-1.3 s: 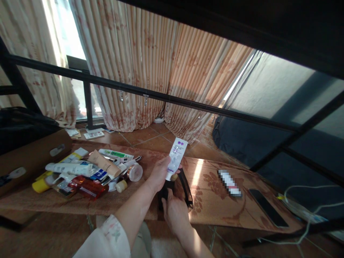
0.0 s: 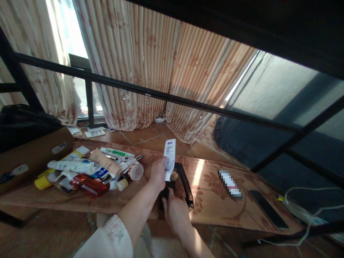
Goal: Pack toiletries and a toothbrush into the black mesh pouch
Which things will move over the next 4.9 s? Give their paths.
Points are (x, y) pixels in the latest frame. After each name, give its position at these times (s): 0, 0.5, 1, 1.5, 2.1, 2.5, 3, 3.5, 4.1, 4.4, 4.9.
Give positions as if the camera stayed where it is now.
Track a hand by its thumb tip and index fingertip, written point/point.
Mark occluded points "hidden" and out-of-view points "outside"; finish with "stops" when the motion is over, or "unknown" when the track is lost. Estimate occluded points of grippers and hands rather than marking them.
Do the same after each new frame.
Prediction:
white tube with purple logo: (169, 158) (170, 156) (173, 151) (178, 148) (180, 151) (182, 153) (178, 153) (177, 154) (182, 155) (182, 157) (176, 158)
left hand: (167, 157)/(170, 160) (177, 163)/(175, 156) (178, 158)/(178, 157) (180, 160)/(179, 160) (180, 160)/(180, 163) (178, 159)/(179, 166) (180, 163)/(179, 163) (183, 165)/(181, 165) (185, 167)/(182, 169) (186, 169)/(184, 168) (183, 162)/(182, 166)

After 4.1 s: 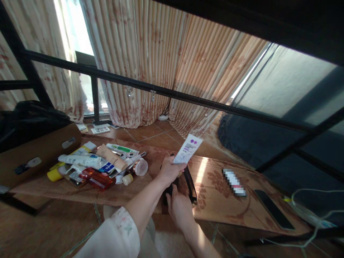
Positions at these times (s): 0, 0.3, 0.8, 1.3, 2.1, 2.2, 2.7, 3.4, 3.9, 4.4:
white tube with purple logo: (187, 152) (186, 153) (181, 154) (180, 156) (177, 159) (176, 160) (175, 161) (175, 161) (179, 168) (177, 169)
left hand: (190, 164)/(187, 165) (190, 165)/(188, 164) (188, 158)/(187, 163) (185, 158)/(186, 164) (185, 161)/(184, 161) (184, 157)/(184, 161) (178, 156)/(182, 159) (175, 157)/(179, 161) (179, 169)/(182, 168) (173, 177)/(172, 173)
right hand: (170, 194)/(171, 188) (170, 194)/(171, 188) (170, 194)/(171, 189) (170, 195)/(171, 189) (169, 195)/(171, 188) (169, 195)/(171, 187) (169, 196)/(169, 186) (177, 199)/(174, 191) (176, 198)/(175, 192) (174, 199)/(173, 197)

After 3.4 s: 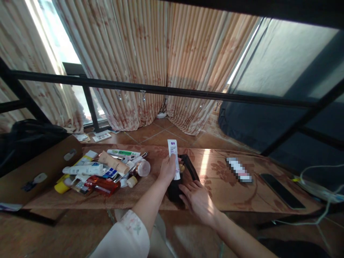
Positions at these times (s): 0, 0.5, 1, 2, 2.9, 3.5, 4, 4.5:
white tube with purple logo: (174, 158) (179, 164) (178, 165) hidden (172, 173) (172, 173) hidden hidden
round pink jar: (143, 168) (143, 168) (143, 168) (143, 168) hidden hidden (152, 157) (177, 152)
left hand: (174, 154)/(178, 157) (179, 165)/(182, 163) (175, 173)/(174, 169) (178, 175)/(182, 176) (144, 166)/(141, 161) (145, 166)/(144, 164) (151, 161)/(152, 155) (174, 155)/(180, 149)
right hand: (181, 195)/(178, 187) (180, 194)/(178, 188) (178, 195)/(177, 193) (179, 194)/(177, 192) (176, 197)/(174, 182) (176, 197)/(175, 187) (173, 197)/(173, 181) (175, 198)/(175, 188)

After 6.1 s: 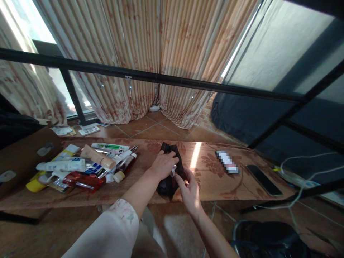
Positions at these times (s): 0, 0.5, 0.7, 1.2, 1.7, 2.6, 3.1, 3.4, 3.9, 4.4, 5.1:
left hand: (174, 165)/(175, 167) (168, 159)/(175, 157) (168, 156)/(174, 152) (168, 156)/(171, 151) (175, 173)/(174, 171) (173, 169)/(179, 165) (164, 157)/(171, 151) (165, 152)/(159, 148) (168, 159)/(169, 166) (165, 161)/(165, 156) (156, 158)/(155, 157)
right hand: (178, 175)/(180, 168) (179, 176)/(180, 168) (181, 177)/(182, 169) (184, 180)/(185, 173) (178, 176)/(176, 171) (180, 176)/(179, 171) (181, 175)/(180, 169) (184, 170)/(182, 165) (186, 173)/(185, 168) (188, 176)/(184, 171) (179, 191)/(175, 187)

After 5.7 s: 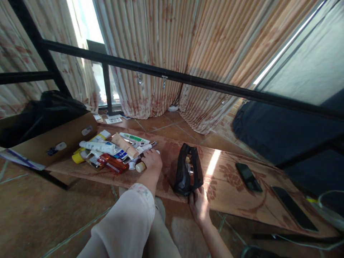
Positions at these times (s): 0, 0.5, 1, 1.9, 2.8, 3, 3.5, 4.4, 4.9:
small amber bottle with white cap: (159, 150) (168, 146) (172, 148) (173, 150) (195, 168) (195, 175) (194, 176) (191, 178) (191, 178)
left hand: (154, 154)/(153, 152) (170, 151)/(168, 147) (171, 137)/(177, 145) (174, 141)/(184, 145) (199, 177)/(201, 167) (199, 181)/(200, 177) (196, 181)/(198, 178) (192, 170)/(197, 169) (188, 163)/(185, 151)

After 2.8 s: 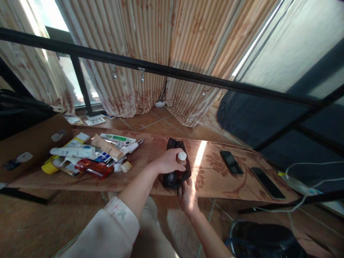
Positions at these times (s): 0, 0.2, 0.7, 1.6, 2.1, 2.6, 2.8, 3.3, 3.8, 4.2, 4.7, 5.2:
small amber bottle with white cap: (181, 162) (183, 169) (181, 169) (179, 172) stops
left hand: (185, 170)/(186, 160) (185, 174)/(187, 170) (183, 174)/(185, 171) (179, 163)/(184, 162) (175, 158)/(171, 146) (171, 163)/(170, 151) unknown
right hand: (182, 185)/(177, 176) (182, 186)/(178, 177) (182, 185)/(178, 175) (182, 185)/(178, 177) (182, 185)/(178, 179) (182, 185)/(179, 179) (184, 182)/(181, 180) (182, 178)/(182, 183) stops

